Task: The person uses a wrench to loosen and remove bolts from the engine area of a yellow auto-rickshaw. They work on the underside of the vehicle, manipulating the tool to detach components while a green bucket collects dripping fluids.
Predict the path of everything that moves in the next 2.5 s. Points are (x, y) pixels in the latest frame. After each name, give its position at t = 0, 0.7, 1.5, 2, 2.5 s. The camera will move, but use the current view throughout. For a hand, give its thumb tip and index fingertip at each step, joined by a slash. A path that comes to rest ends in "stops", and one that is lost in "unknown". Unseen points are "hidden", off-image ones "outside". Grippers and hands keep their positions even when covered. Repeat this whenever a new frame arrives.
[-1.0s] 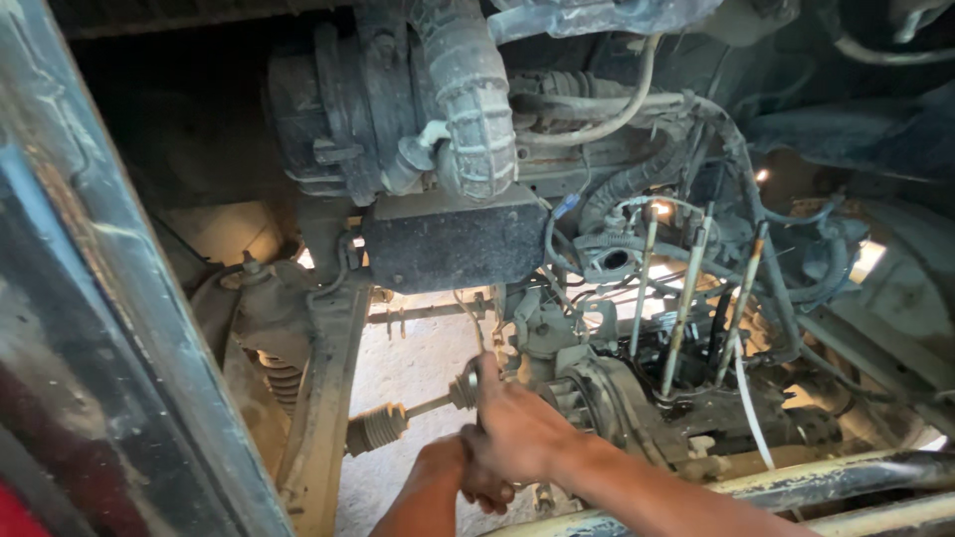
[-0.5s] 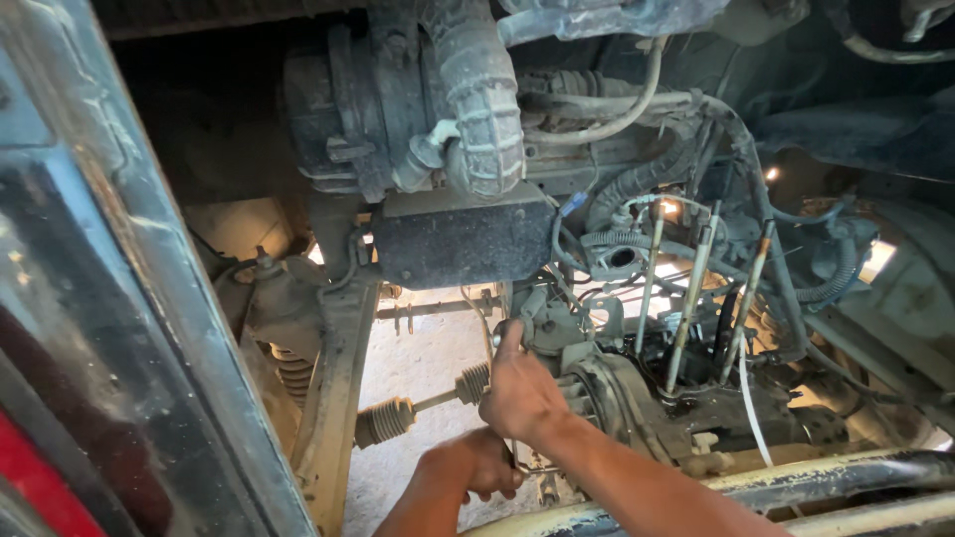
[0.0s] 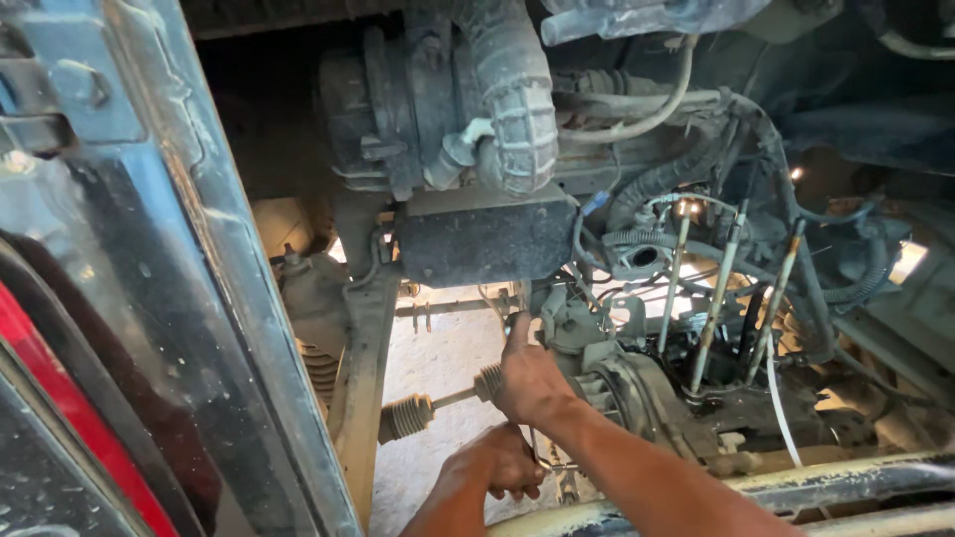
L-shaped metal socket wrench: (530, 430) (520, 418) (512, 427) (543, 420) (548, 440)
left hand: (540, 475)/(531, 490) (540, 469)/(528, 490) (528, 480)/(522, 487) (538, 498)/(539, 492) (547, 470)/(544, 490)
right hand: (497, 391)/(532, 314) (484, 388)/(508, 355) (490, 407)/(502, 402) (516, 386)/(521, 377) (542, 417)/(548, 393)

